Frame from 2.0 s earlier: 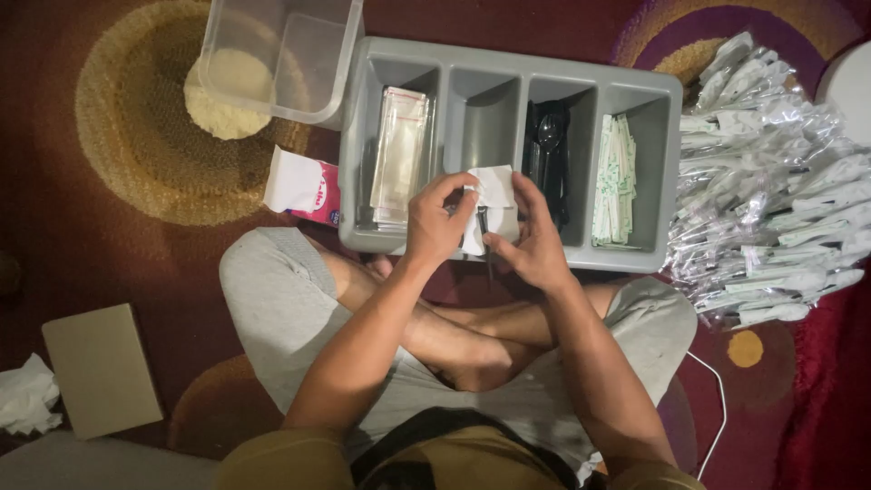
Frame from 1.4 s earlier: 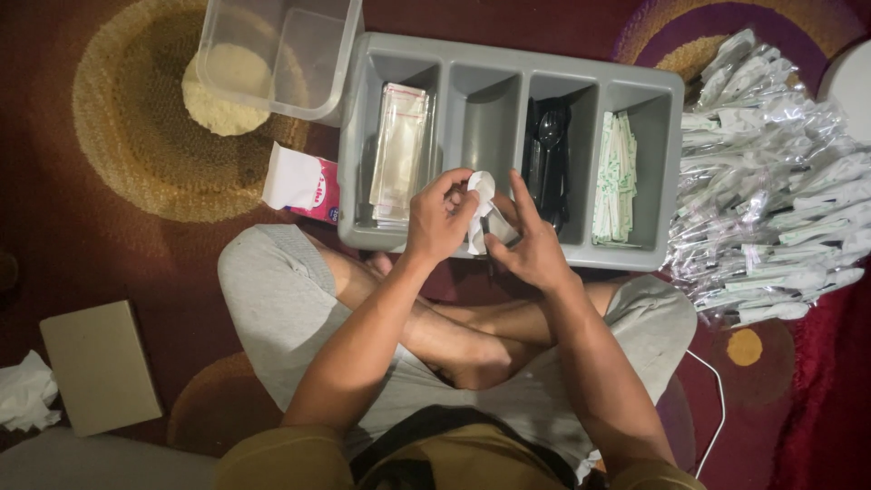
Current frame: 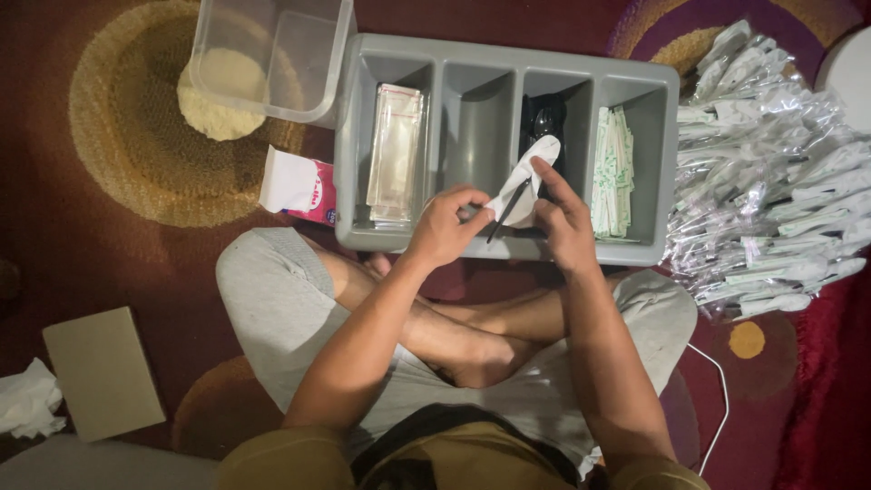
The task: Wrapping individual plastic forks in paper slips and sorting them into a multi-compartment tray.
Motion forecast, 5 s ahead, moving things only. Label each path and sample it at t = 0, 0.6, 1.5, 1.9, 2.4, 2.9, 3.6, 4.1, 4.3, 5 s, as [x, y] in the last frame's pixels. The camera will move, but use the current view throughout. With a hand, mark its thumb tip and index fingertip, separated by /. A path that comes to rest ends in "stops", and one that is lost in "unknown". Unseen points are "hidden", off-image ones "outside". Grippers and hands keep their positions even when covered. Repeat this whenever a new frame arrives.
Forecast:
black plastic utensil with white paper wrap: [521, 184] [525, 183] [533, 173] [534, 170] [533, 172] [537, 171] [541, 174] stops
left hand: [490, 213]/[489, 203] [485, 209]/[486, 202] [486, 201]/[491, 199] [485, 204]/[487, 199] [482, 209]/[484, 203] [495, 205]/[485, 220] [497, 219]/[490, 207] [513, 222]/[500, 214] [503, 215]/[503, 212] [505, 220]/[501, 222]
right hand: [541, 211]/[535, 172] [544, 199]/[549, 163] [526, 203]/[560, 151] [520, 207]/[562, 150] [510, 205]/[558, 150] [506, 200]/[561, 149] [514, 195]/[565, 152] [514, 185]/[562, 158] [508, 185]/[559, 158] [512, 186]/[566, 161]

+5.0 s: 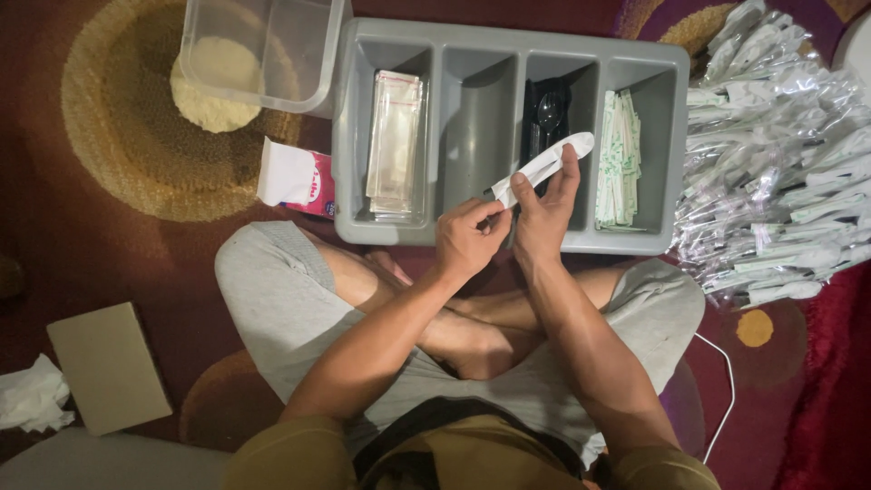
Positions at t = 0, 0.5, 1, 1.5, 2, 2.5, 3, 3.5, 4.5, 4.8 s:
black plastic utensil with white paper wrap: [543, 167] [542, 165] [538, 160] [536, 156] [536, 157] [538, 155] [546, 156] [550, 154] [701, 161] [726, 210]
left hand: [507, 211]/[503, 212] [503, 203]/[499, 208] [488, 196]/[486, 203] [482, 191]/[492, 184] [484, 190]/[489, 188] [481, 195]/[481, 199] [488, 198]/[496, 193] [501, 201]/[501, 201] [452, 179]/[450, 173] [520, 195]/[517, 191]
right hand: [513, 174]/[570, 147] [513, 178]/[570, 147] [515, 178]/[560, 145] [502, 186]/[558, 142] [503, 182]/[559, 142] [497, 184]/[557, 144] [510, 183]/[569, 143] [512, 184]/[574, 143] [666, 172]/[755, 153] [692, 224]/[762, 205]

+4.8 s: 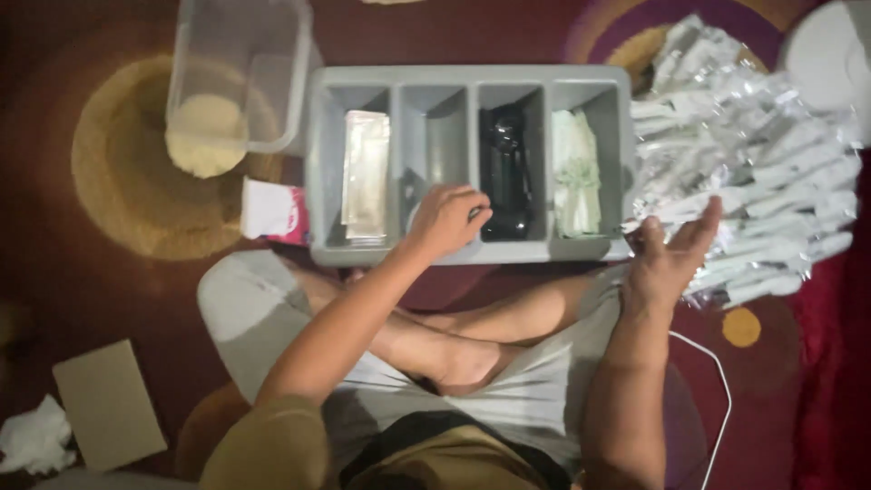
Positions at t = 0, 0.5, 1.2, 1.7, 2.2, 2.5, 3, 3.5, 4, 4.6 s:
black plastic utensil with white paper wrap: [680, 211] [704, 201] [703, 201] [639, 183] [566, 186] [542, 195] [561, 181] [566, 178] [567, 180] [489, 208]
green-printed paper toothpick packet: hidden hidden hidden [629, 193] [557, 196] [539, 202] [549, 194] [552, 194] [552, 195] [477, 228]
clear plastic sleeve: hidden hidden hidden hidden hidden hidden hidden [356, 163] [343, 168] [434, 227]
left hand: [485, 212]/[483, 209] [573, 151]/[571, 153] [582, 150]/[584, 154] [605, 208]/[616, 201] [541, 213]/[536, 204] [483, 213]/[473, 203] [367, 182]/[365, 185] [349, 173]/[355, 162] [341, 168]/[329, 149] [444, 229]/[424, 201]
right hand: [651, 227]/[713, 203] [673, 208]/[743, 196] [679, 208]/[734, 193] [597, 210]/[664, 167] [540, 221]/[598, 166] [526, 227]/[577, 170] [534, 218]/[583, 164] [537, 211]/[596, 160] [536, 214]/[595, 161] [465, 253]/[509, 182]

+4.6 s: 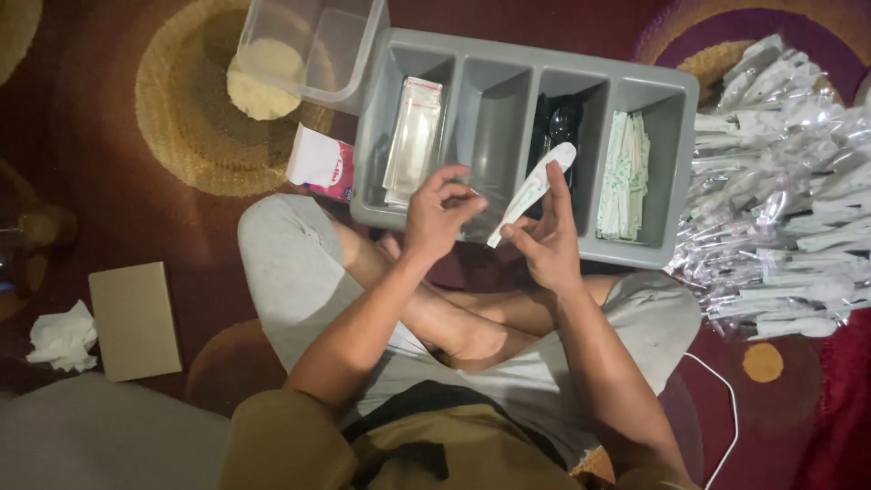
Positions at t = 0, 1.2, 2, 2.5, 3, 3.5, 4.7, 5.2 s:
black plastic utensil with white paper wrap: [533, 188] [513, 218] [492, 239] [500, 235] [501, 223] stops
green-printed paper toothpick packet: [519, 207] [507, 243] [495, 260] [503, 254] [506, 246] stops
clear plastic sleeve: [474, 201] [462, 181] [486, 186] [491, 201] [495, 197] [492, 188] [485, 176] [487, 171]
left hand: [484, 205]/[468, 174] [464, 182]/[462, 183] [480, 205]/[479, 196] [479, 213]/[481, 206] [482, 214]/[480, 197] [489, 232]/[487, 212] [494, 231]/[492, 210] [491, 225]/[491, 200]
right hand: [503, 230]/[558, 164] [503, 264]/[520, 194] [500, 285]/[493, 215] [509, 276]/[495, 220] [513, 272]/[511, 245] [511, 270]/[505, 242] [512, 267]/[526, 240] [514, 266]/[533, 240]

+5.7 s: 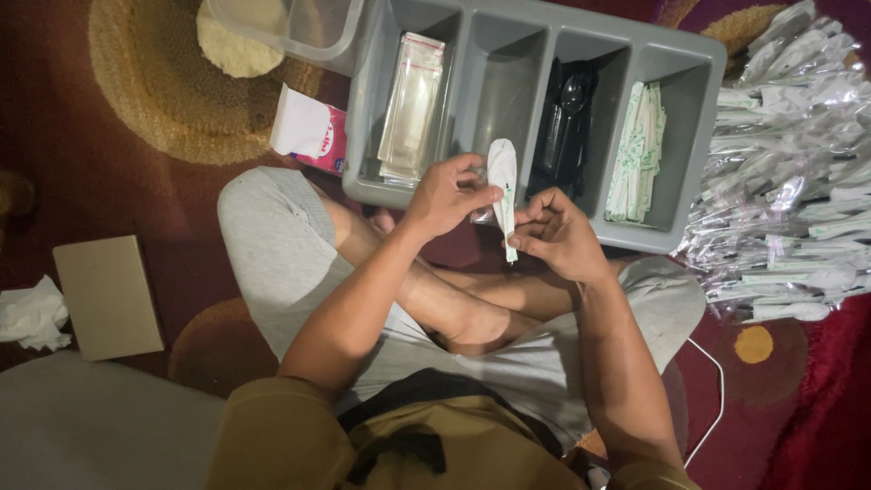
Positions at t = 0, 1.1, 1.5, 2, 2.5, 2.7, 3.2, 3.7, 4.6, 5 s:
black plastic utensil with white paper wrap: [502, 191] [497, 194] [499, 192] [498, 194] [503, 189] [507, 184] [515, 180] [503, 184] [492, 138] [499, 130]
green-printed paper toothpick packet: [508, 220] [502, 224] [504, 222] [502, 221] [502, 217] [506, 214] [513, 208] [503, 212] [496, 165] [502, 157]
clear plastic sleeve: [498, 139] [501, 140] [501, 137] [505, 135] [509, 133] [508, 132] [518, 130] [505, 129] [488, 119] [500, 126]
left hand: [499, 194]/[489, 165] [500, 192]/[491, 173] [500, 195]/[487, 165] [495, 182]/[481, 169] [504, 181]/[488, 179] [505, 187]/[492, 184] [485, 189]/[491, 175] [502, 189]/[488, 182] [503, 181]/[489, 172] [502, 191]/[493, 182]
right hand: [514, 243]/[534, 216] [510, 244]/[522, 215] [511, 243]/[524, 214] [507, 243]/[520, 215] [506, 239]/[523, 207] [510, 236]/[529, 204] [514, 231]/[536, 202] [508, 235]/[528, 201] [498, 214]/[526, 185] [498, 216]/[530, 186]

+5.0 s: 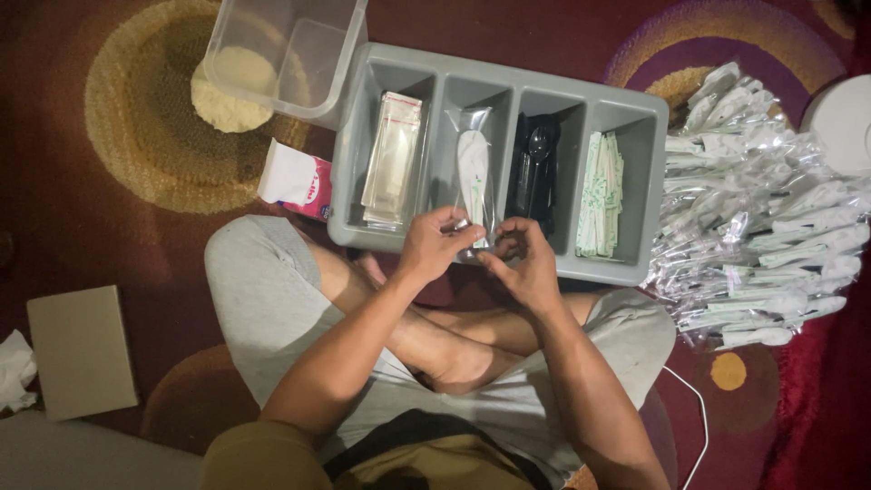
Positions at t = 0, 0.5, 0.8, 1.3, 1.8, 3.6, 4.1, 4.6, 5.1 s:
black plastic utensil with white paper wrap: [474, 180] [469, 175] [475, 173] [580, 177] hidden hidden hidden hidden hidden
green-printed paper toothpick packet: [478, 204] [478, 202] [477, 200] [558, 201] hidden hidden hidden hidden hidden
clear plastic sleeve: [474, 177] [471, 182] [476, 184] [566, 189] hidden hidden hidden hidden hidden
white paper napkin: [287, 174] [287, 174] [287, 174] [287, 174] [287, 174] [287, 174] [289, 151] [296, 146] [484, 268]
left hand: [479, 235]/[470, 227] [488, 243]/[477, 239] [490, 242]/[474, 242] [500, 282]/[498, 282] [494, 300]/[486, 279] [467, 315]/[454, 303] [295, 155]/[281, 145] [283, 161]/[281, 157] [483, 260]/[498, 241]
right hand: [476, 258]/[504, 229] [486, 251]/[505, 231] [484, 265]/[507, 227] [545, 227]/[557, 202] [729, 159]/[774, 152] [669, 388]/[676, 385] [571, 254]/[585, 228] [566, 232]/[563, 246] [526, 301]/[536, 201]

